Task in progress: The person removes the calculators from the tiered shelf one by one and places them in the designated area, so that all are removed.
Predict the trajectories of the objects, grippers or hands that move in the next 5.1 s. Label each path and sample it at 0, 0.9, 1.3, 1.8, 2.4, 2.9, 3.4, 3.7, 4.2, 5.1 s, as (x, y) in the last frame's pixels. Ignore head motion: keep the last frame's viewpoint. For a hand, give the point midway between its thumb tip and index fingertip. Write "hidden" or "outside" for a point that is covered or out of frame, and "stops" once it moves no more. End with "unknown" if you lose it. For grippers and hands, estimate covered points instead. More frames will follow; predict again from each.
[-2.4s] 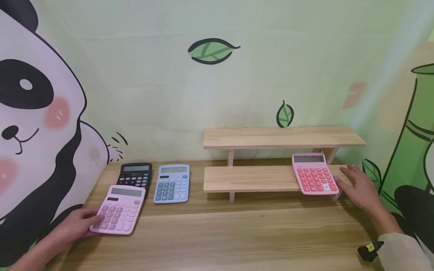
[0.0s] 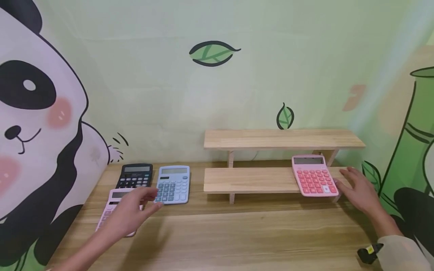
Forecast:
pink calculator with coral keys: (314, 175) (314, 175) (314, 175) (314, 175) (314, 175) (314, 176) (309, 180) (303, 184) (299, 185) (300, 186)
left hand: (164, 191) (256, 195) (281, 192) (290, 192) (297, 190) (297, 188) (287, 191) (281, 194) (277, 195) (283, 190)

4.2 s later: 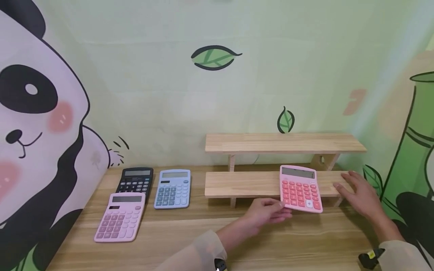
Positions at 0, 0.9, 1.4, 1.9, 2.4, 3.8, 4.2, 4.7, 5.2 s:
pink calculator with coral keys: (300, 188) (301, 190) (301, 190) (296, 194) (273, 193) (209, 191) (184, 196) (173, 209) (173, 214)
left hand: (278, 199) (284, 193) (287, 191) (281, 192) (259, 192) (200, 190) (177, 194) (166, 207) (166, 210)

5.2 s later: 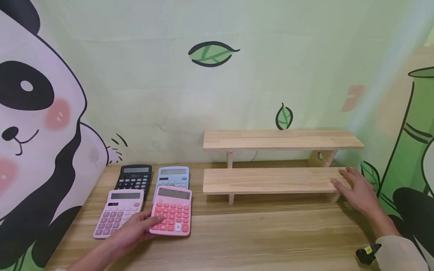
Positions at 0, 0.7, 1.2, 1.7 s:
left hand: (165, 207) (158, 207) (154, 210) unknown

